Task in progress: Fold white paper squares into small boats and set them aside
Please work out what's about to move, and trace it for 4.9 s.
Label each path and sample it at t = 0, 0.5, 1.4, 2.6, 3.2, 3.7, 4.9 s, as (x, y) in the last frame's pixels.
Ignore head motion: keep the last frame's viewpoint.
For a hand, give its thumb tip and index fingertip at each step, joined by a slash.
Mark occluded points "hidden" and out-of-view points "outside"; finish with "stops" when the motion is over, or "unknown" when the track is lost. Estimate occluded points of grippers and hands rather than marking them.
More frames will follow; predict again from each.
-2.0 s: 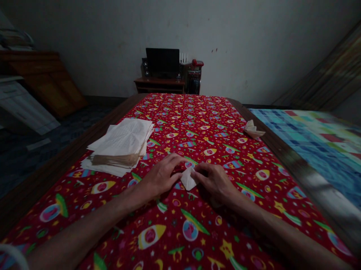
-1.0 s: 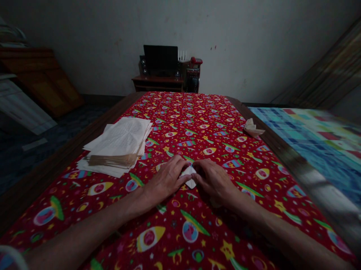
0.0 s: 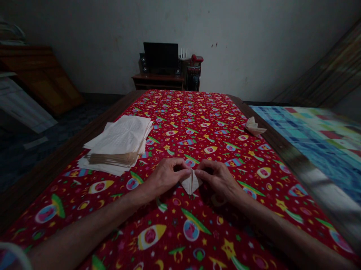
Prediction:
white folded paper boat: (191, 182) (191, 183) (191, 173) (194, 172) (190, 174) (191, 174) (196, 171)
left hand: (190, 171)/(189, 174) (192, 171)/(190, 175) (185, 160)/(182, 165) (187, 170)/(185, 172) (186, 177)/(191, 173) (186, 178)/(189, 180) (184, 181)/(198, 174)
right hand: (195, 171)/(197, 177) (194, 170)/(197, 176) (202, 162)/(204, 168) (207, 165)/(208, 169) (199, 181)/(197, 177) (199, 180)/(195, 180) (200, 168)/(203, 170)

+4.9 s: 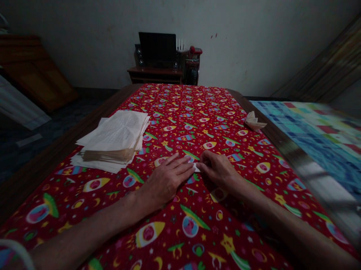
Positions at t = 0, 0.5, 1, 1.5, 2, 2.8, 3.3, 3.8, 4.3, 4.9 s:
white folded paper boat: (195, 167) (190, 166) (187, 167) (188, 167) (187, 165) (188, 162) (194, 164) (194, 165) (190, 160) (187, 159)
left hand: (183, 177)/(198, 170) (189, 187)/(198, 171) (176, 188)/(185, 172) (175, 175)/(182, 165) (187, 172)/(192, 159) (188, 166)/(193, 154) (190, 169)/(197, 153) (191, 169)/(195, 161) (190, 164)/(191, 154) (191, 165)/(190, 148)
right hand: (199, 164)/(202, 166) (202, 174)/(194, 166) (201, 188)/(193, 170) (201, 176)/(196, 172) (200, 172)/(194, 169) (201, 169)/(194, 161) (204, 161)/(195, 159) (202, 163)/(192, 160) (199, 167)/(194, 162) (197, 169)/(186, 160)

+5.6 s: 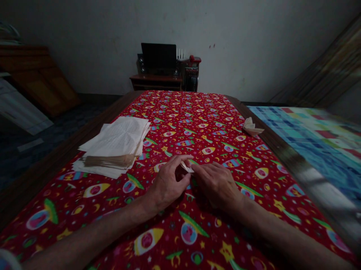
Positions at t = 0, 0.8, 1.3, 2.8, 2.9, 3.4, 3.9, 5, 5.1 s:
white folded paper boat: (187, 167) (189, 164) (193, 164) (186, 170) (188, 170) (193, 173) (192, 180) stops
left hand: (188, 174)/(194, 159) (192, 173)/(191, 146) (190, 174)/(195, 179) (184, 176)/(183, 160) (182, 176)/(182, 155) (181, 178)/(192, 169) (181, 185)/(197, 170) (186, 181)/(183, 184) (185, 179)/(183, 181)
right hand: (198, 176)/(191, 169) (199, 174)/(198, 173) (201, 173)/(203, 179) (208, 174)/(202, 168) (211, 172)/(204, 167) (212, 179)/(202, 172) (206, 189)/(197, 183) (209, 186)/(197, 177) (208, 184)/(198, 173)

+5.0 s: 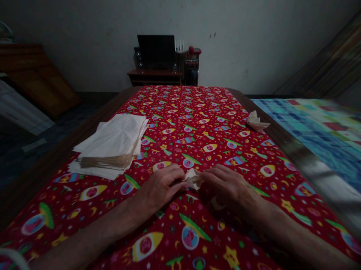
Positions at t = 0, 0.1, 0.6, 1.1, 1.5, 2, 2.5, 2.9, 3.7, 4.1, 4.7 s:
white folded paper boat: (193, 178) (193, 178) (192, 172) (193, 176) (196, 178) (197, 168) (193, 169) (193, 169) (194, 164) (193, 165) (193, 167)
left hand: (186, 181)/(183, 185) (185, 179)/(183, 182) (177, 170)/(184, 169) (181, 177)/(187, 179) (182, 179)/(193, 176) (187, 169)/(188, 165) (191, 174)/(190, 167) (191, 174)/(190, 170) (190, 174)/(190, 169) (192, 176)/(193, 170) (190, 177)/(196, 172)
right hand: (211, 186)/(198, 177) (210, 184)/(199, 173) (210, 180)/(204, 175) (209, 182)/(203, 180) (205, 177)/(201, 177) (208, 168)/(204, 169) (205, 174)/(199, 171) (206, 173)/(200, 171) (208, 171)/(203, 174) (207, 173)/(201, 177) (206, 178)/(199, 182)

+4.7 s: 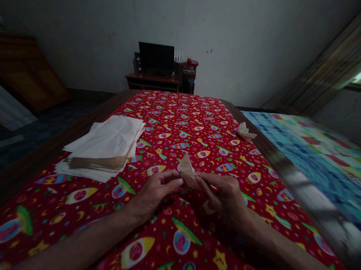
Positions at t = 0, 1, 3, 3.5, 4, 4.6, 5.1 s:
white folded paper boat: (187, 172) (262, 120) (238, 128) (240, 128) (241, 127) (244, 129) (244, 129)
left hand: (184, 181)/(190, 177) (183, 182)/(190, 177) (185, 183)/(191, 182) (185, 185)/(191, 184) (185, 182)/(191, 182) (177, 176)/(187, 176) unknown
right hand: (199, 182)/(192, 186) (261, 116)/(266, 122) (237, 131)/(239, 129) unknown

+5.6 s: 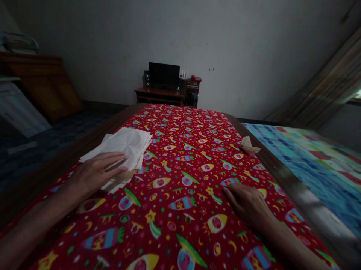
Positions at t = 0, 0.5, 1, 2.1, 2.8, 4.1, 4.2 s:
creased white paper sheet: (122, 148) (122, 148) (121, 148) (197, 186) (198, 191) (195, 178) (195, 177)
left hand: (128, 167)/(127, 158) (132, 164)/(129, 160) (128, 164)/(127, 160) (193, 211)/(191, 216) (171, 202)/(183, 200) (174, 183)/(172, 190) (174, 184)/(172, 191)
right hand: (224, 190)/(232, 199) (224, 191)/(231, 199) (225, 191)/(233, 200) (215, 210)/(205, 206) (223, 209)/(208, 208) (213, 185)/(216, 193) (212, 184)/(216, 192)

